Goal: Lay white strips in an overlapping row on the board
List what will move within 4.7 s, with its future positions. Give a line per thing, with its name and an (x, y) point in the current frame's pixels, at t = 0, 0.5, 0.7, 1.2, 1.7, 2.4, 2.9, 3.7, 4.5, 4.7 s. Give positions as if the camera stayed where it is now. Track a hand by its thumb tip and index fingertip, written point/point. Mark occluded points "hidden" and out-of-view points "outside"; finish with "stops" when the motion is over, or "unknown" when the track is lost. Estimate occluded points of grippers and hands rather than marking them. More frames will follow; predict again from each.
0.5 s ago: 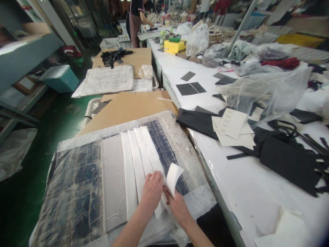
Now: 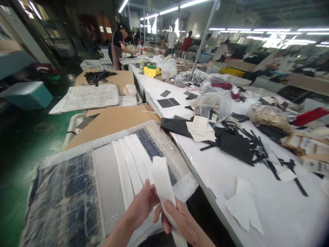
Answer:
short white strip: (165, 193) outside outside outside outside (88, 231) (95, 190) (110, 159) stops
left hand: (150, 181)/(166, 187) outside/(120, 241) outside outside outside/(102, 228) (81, 210)/(92, 200) (94, 177)/(99, 178) (107, 148)/(106, 146) (107, 151)/(110, 147) (105, 151)/(107, 147)

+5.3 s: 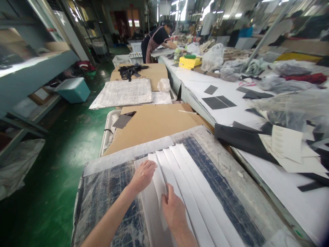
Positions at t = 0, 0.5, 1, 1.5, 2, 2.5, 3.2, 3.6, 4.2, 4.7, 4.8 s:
short white strip: (159, 184) (160, 186) (160, 185) (161, 186) (160, 185) (162, 186) (161, 187) (177, 197) stops
left hand: (154, 170)/(158, 168) (155, 179)/(159, 176) (155, 180)/(159, 176) (155, 176)/(157, 173) (154, 167)/(153, 168) (154, 167)/(153, 168) (156, 188)/(162, 179) unknown
right hand: (167, 195)/(166, 185) (169, 195)/(167, 187) (167, 198)/(166, 196) (167, 213)/(163, 202) (167, 215)/(163, 204) (167, 219)/(162, 206) (168, 216)/(162, 208) outside outside outside outside

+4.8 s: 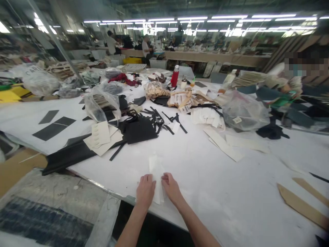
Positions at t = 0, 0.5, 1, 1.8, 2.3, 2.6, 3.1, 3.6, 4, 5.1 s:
stack of white strips: (157, 178) (156, 178) (155, 178) (86, 220) (84, 214) (87, 211) (75, 216) (85, 217) stops
thin translucent white strip: hidden (142, 183) (127, 208) outside outside outside outside (118, 196) (124, 177) (124, 177)
long white strip: hidden hidden hidden hidden hidden hidden (65, 218) (107, 242) outside hidden
left hand: (154, 182)/(154, 178) (143, 178)/(143, 179) (127, 200)/(127, 200) outside outside unknown
right hand: (164, 181)/(163, 175) (161, 175)/(163, 168) (152, 173)/(157, 168) (78, 223)/(76, 211) (73, 227)/(73, 218) (75, 224)/(75, 216) (64, 227)/(67, 226) (103, 219)/(101, 221) outside unknown

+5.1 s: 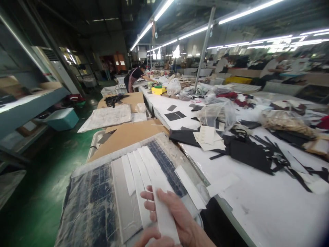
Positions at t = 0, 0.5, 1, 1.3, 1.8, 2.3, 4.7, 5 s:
long white strip: (166, 214) outside (84, 246) outside outside outside outside (45, 229)
right hand: (160, 188)/(149, 192) (111, 228)/(104, 234) outside outside (116, 235)/(121, 222) (111, 241)/outside outside outside

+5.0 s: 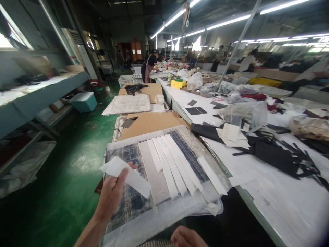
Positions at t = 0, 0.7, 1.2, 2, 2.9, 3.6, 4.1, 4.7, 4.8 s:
long white strip: (127, 176) (161, 215) (166, 244) (154, 215) (154, 208) (155, 219) (160, 198) (166, 177) (165, 177)
left hand: (128, 171)/(134, 165) (159, 192)/(168, 189) (167, 229)/(174, 214) (155, 203)/(160, 191) unknown
right hand: (172, 229)/(171, 243) (161, 219)/(154, 224) (159, 229)/(153, 236) (155, 221)/(151, 233) (154, 214)/(149, 223) (154, 209)/(147, 214) (159, 195)/(153, 195) (167, 178)/(163, 186) (166, 178)/(162, 185)

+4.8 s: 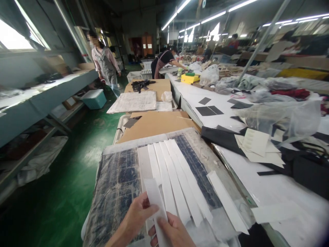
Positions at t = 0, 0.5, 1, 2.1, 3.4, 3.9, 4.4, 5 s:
long white strip: (158, 209) (156, 182) (155, 164) (155, 165) (152, 163) (153, 171) (153, 180) (157, 176)
left hand: (160, 204)/(159, 201) (156, 175)/(153, 169) (153, 157)/(152, 161) (152, 158)/(150, 162) (156, 172)/(157, 171) unknown
right hand: (158, 213)/(154, 219) (158, 189)/(158, 194) (159, 171)/(160, 171) (159, 172)/(160, 171) (159, 174)/(156, 173) unknown

